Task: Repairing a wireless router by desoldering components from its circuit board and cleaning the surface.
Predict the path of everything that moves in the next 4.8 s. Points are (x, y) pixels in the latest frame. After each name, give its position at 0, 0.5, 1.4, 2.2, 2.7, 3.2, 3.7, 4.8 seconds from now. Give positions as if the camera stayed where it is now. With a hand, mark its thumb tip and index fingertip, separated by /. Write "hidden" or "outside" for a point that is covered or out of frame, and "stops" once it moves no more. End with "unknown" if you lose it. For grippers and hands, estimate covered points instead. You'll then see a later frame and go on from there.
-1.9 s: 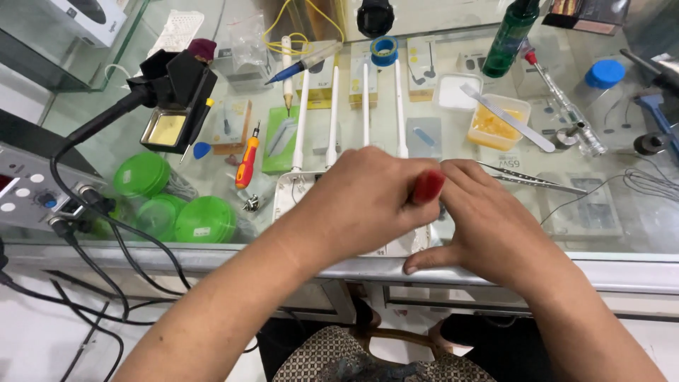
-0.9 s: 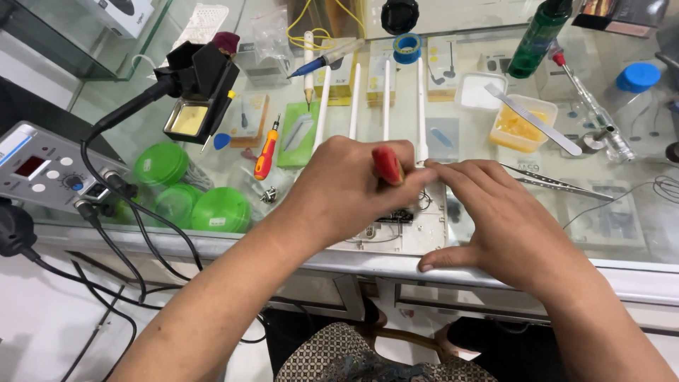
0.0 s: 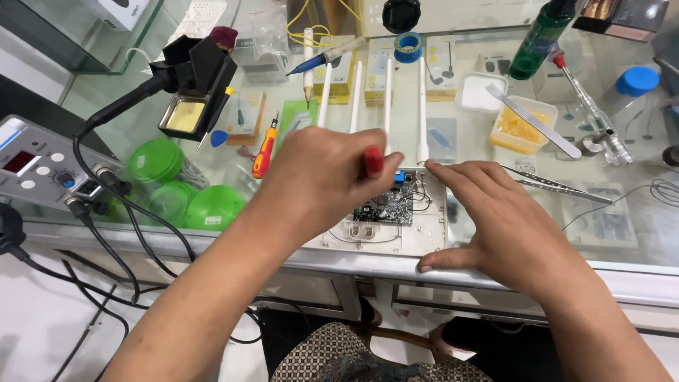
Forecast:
wooden paintbrush with red handle tip: (370, 168) (350, 158) (334, 154) (371, 152) (363, 180) (372, 147) (418, 174) (244, 147)
left hand: (402, 171)/(374, 176) (368, 138)/(347, 172) (359, 144)/(334, 183) (389, 142)/(361, 169) (396, 173)/(360, 188) (406, 137)/(385, 177) (450, 159)/(408, 197) (213, 184)/(254, 148)

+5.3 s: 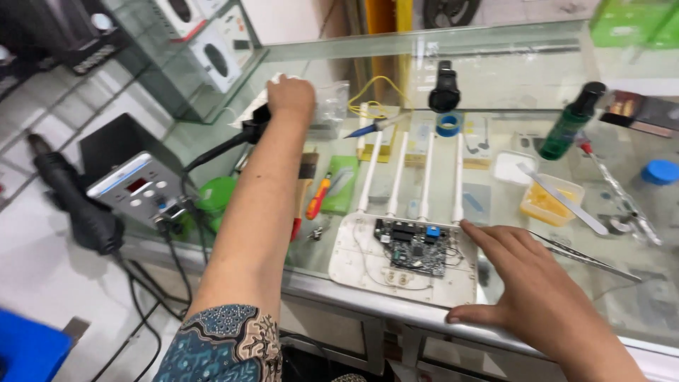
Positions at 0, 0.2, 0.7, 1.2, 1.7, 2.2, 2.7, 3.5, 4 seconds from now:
maroon patterned cloth: (328, 147) (347, 168) (421, 252) outside outside outside (496, 311) (464, 308) (466, 301)
left hand: (301, 99)/(303, 96) (295, 92)/(297, 86) (381, 247)/(375, 235) (442, 368)/(440, 381) outside outside (389, 306)/(351, 215) (396, 305)/(360, 211) (393, 302)/(364, 217)
right hand: (448, 322)/(464, 222) (447, 326)/(465, 220) (492, 274)/(502, 218) (573, 370)/(573, 375) outside outside (491, 316)/(492, 292) (440, 316)/(456, 312) (480, 312)/(464, 295)

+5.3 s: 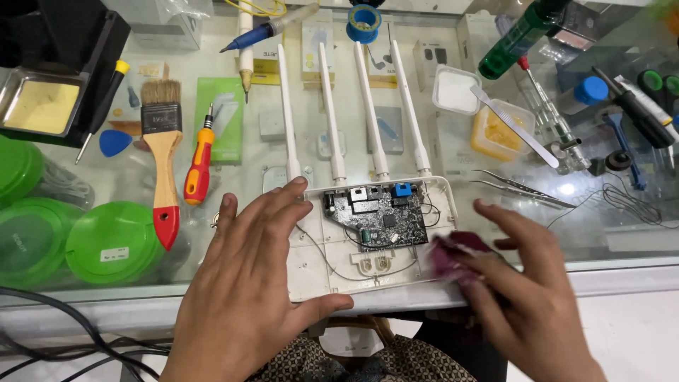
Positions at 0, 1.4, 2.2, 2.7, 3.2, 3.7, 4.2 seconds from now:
maroon patterned cloth: (458, 260) (400, 219) (406, 220) (452, 239) (464, 248) (416, 239) (400, 214)
left hand: (353, 307)/(306, 210) (352, 307)/(304, 221) stops
right hand: (463, 278)/(455, 257) (422, 256)/(405, 218) (423, 267)/(399, 228) (450, 222)/(440, 190) (485, 223)/(455, 210) (418, 210)/(419, 189) (410, 221)/(389, 202)

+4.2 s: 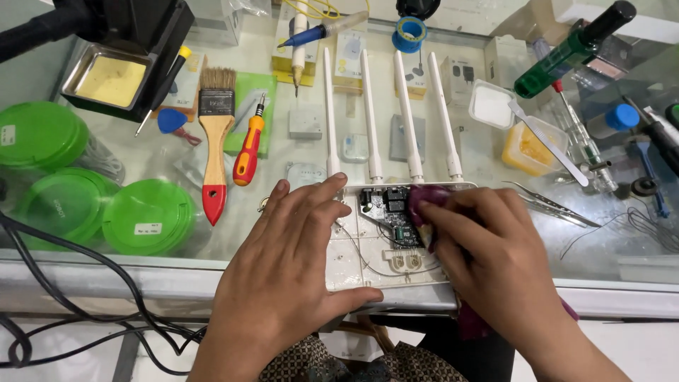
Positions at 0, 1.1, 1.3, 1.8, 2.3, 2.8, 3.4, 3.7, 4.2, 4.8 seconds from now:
maroon patterned cloth: (435, 218) (397, 221) (400, 217) (474, 240) (418, 214) (475, 241) (439, 225) (404, 242) (417, 240) (430, 240)
right hand: (444, 225)/(426, 204) (406, 229)/(386, 208) (419, 228)/(398, 209) (495, 189)/(482, 162) (427, 220)/(405, 195) (509, 223)/(482, 207) (482, 254)/(442, 222) (448, 269)/(423, 237) (468, 256)/(431, 226) (445, 277)/(437, 253)

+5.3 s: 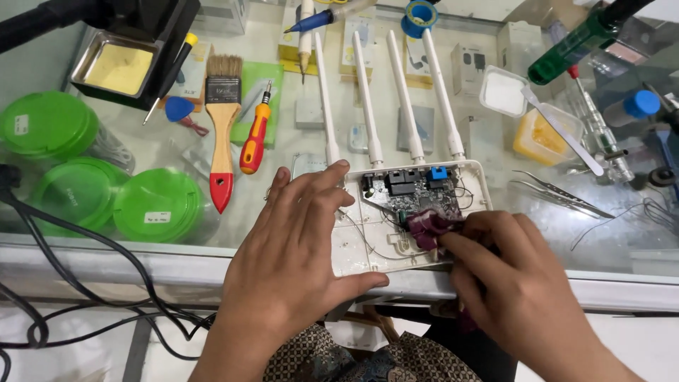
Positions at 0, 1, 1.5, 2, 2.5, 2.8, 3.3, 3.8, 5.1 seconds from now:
maroon patterned cloth: (433, 230) (432, 251) (429, 257) (438, 258) (489, 254) (471, 253) (492, 258) (492, 220) (483, 215)
right hand: (454, 262)/(444, 237) (444, 278)/(442, 256) (442, 278)/(433, 261) (451, 280)/(447, 261) (523, 272)/(517, 249) (483, 279)/(482, 260) (518, 266)/(511, 260) (501, 231)/(492, 212) (483, 248)/(467, 216)

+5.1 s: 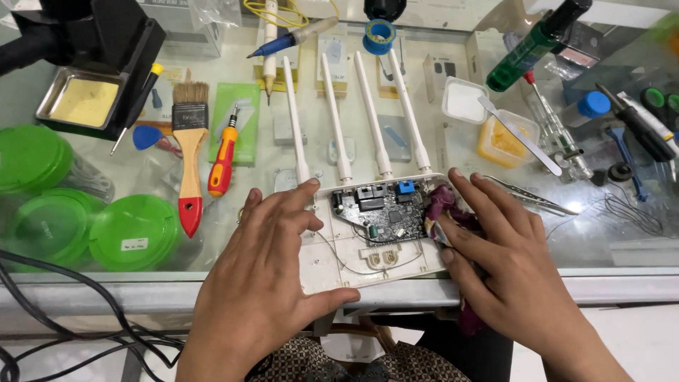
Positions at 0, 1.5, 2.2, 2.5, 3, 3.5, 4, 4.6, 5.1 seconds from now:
maroon patterned cloth: (446, 221) (492, 294) (489, 296) (489, 297) (573, 367) outside (268, 306) outside outside
left hand: (355, 300)/(311, 231) (358, 304)/(308, 233) (359, 304)/(306, 233) (357, 304)/(308, 217) (376, 377)/(351, 310) outside (237, 286)/(238, 254) outside outside
right hand: (448, 253)/(431, 222) (460, 222)/(452, 207) (445, 218)/(439, 210) (446, 217)/(442, 211) (628, 363)/(589, 327) outside (424, 293)/(436, 181) outside outside/(340, 377)

